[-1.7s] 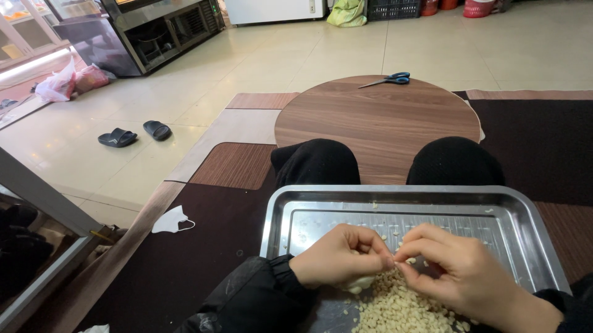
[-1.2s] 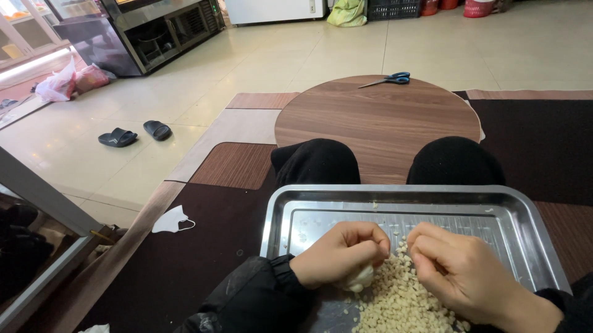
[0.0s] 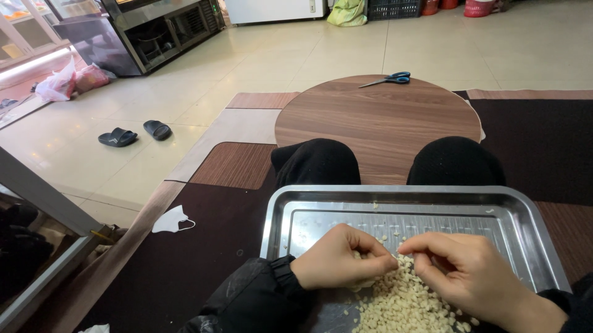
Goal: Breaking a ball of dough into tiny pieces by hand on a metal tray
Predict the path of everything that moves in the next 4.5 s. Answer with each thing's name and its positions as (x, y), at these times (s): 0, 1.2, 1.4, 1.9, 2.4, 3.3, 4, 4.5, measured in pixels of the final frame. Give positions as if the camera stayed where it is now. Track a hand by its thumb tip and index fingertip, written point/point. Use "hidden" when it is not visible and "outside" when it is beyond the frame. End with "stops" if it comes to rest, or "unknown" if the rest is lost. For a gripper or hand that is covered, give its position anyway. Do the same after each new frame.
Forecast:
left hand: (389, 266)/(387, 273) (390, 261)/(395, 262) (390, 259)/(391, 266) (388, 256)/(390, 262) (384, 245)/(388, 254) (380, 253)/(387, 257) (388, 256)/(387, 260) (390, 270)/(389, 267)
right hand: (418, 262)/(402, 255) (405, 271)/(400, 263) (406, 271)/(397, 257) (404, 267)/(395, 258) (412, 262)/(411, 264) (427, 263)/(415, 269) (404, 267)/(392, 250) (405, 273)/(399, 267)

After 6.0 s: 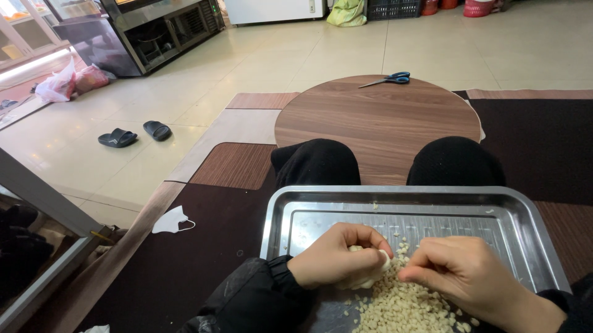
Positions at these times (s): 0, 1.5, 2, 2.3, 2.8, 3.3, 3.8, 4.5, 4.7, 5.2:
left hand: (378, 258)/(386, 260) (383, 265)/(389, 267) (382, 243)/(387, 250) (383, 244)/(389, 248) (379, 243)/(390, 242) (379, 257)/(393, 244) (385, 267)/(395, 258) (384, 263)/(393, 259) (383, 262)/(394, 258) (383, 264)/(390, 263)
right hand: (402, 275)/(415, 284) (402, 271)/(405, 269) (403, 264)/(416, 272) (403, 267)/(399, 265) (412, 268)/(399, 260) (405, 266)/(392, 245) (402, 274)/(400, 273) (414, 261)/(402, 250) (413, 254)/(394, 237) (405, 266)/(413, 266)

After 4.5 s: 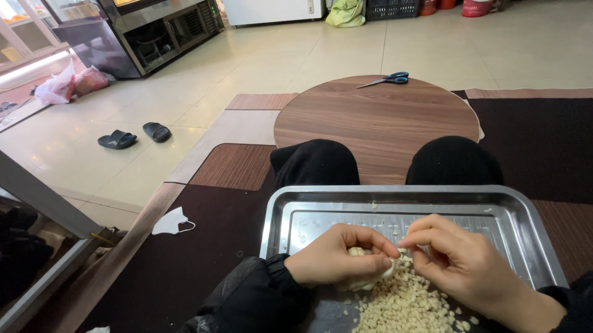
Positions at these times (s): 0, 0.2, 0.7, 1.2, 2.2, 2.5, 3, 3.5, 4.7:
left hand: (384, 262)/(393, 258) (384, 261)/(394, 257) (384, 263)/(390, 263) (379, 251)/(388, 246) (390, 264)/(394, 260) (386, 266)/(390, 268) (384, 247)/(390, 250) (386, 264)/(400, 240) (386, 259)/(390, 264)
right hand: (414, 260)/(403, 249) (414, 254)/(394, 237) (406, 266)/(413, 265) (412, 263)/(403, 262) (403, 271)/(394, 261) (408, 272)/(406, 267) (407, 266)/(415, 267) (400, 277)/(386, 260) (412, 271)/(414, 273)

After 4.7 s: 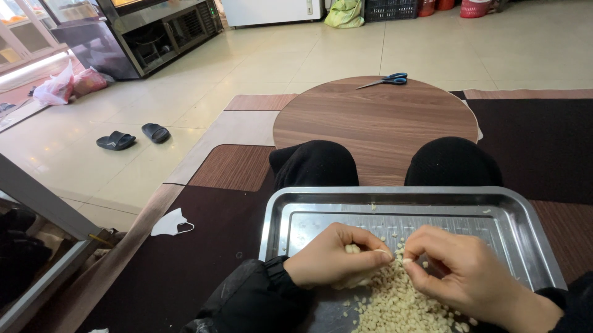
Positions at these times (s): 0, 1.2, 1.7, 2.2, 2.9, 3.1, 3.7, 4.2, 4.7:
pale lump of dough: (357, 271) (328, 216) (331, 199) (337, 199) (352, 210) (355, 226) (361, 247) (356, 245) (351, 249)
left hand: (383, 258)/(387, 263) (352, 216)/(358, 216) (357, 194)/(361, 189) (362, 197)/(363, 178) (359, 187)/(370, 198) (362, 206)/(373, 211) (376, 232)/(374, 239) (377, 232)/(379, 241) (377, 234)/(376, 243)
right hand: (409, 270)/(410, 272) (475, 217)/(466, 199) unknown

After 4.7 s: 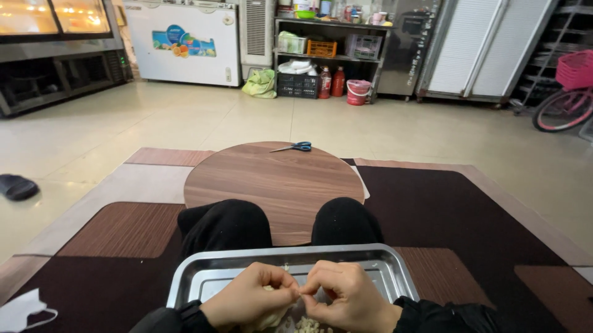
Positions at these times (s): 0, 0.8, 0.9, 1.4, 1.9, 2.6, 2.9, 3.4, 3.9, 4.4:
left hand: (292, 294)/(292, 303) (294, 280)/(296, 287) (294, 285)/(299, 285) (295, 295)/(294, 302) (295, 294)/(294, 303) (290, 295)/(295, 303) (292, 283)/(294, 293) (294, 283)/(294, 295) (294, 290)/(295, 298) (297, 297)/(298, 304)
right hand: (304, 302)/(306, 298) (303, 296)/(321, 300) (305, 297)/(306, 288) (305, 299)/(294, 293) (303, 301)/(305, 300) (308, 300)/(310, 298) (307, 289)/(302, 291) (306, 294)/(326, 303) (305, 295)/(295, 286) (310, 302)/(310, 296)

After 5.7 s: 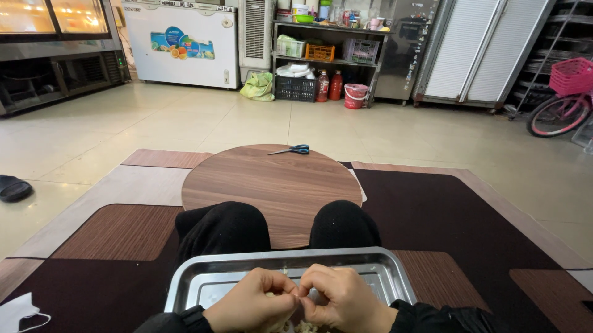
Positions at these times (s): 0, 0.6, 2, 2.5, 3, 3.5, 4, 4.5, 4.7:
left hand: (292, 301)/(292, 310) (290, 286)/(295, 295) (294, 290)/(294, 301) (294, 288)/(294, 298) (297, 293)/(293, 306) (296, 299)/(294, 308) (292, 296)/(293, 305) (294, 287)/(297, 297) (294, 287)/(297, 296)
right hand: (301, 304)/(305, 299) (306, 294)/(321, 305) (305, 302)/(314, 312) (304, 316)/(311, 310) (307, 301)/(296, 289) (306, 306)/(305, 301) (318, 298)/(317, 298) (306, 295)/(321, 304) (305, 297)/(308, 300)

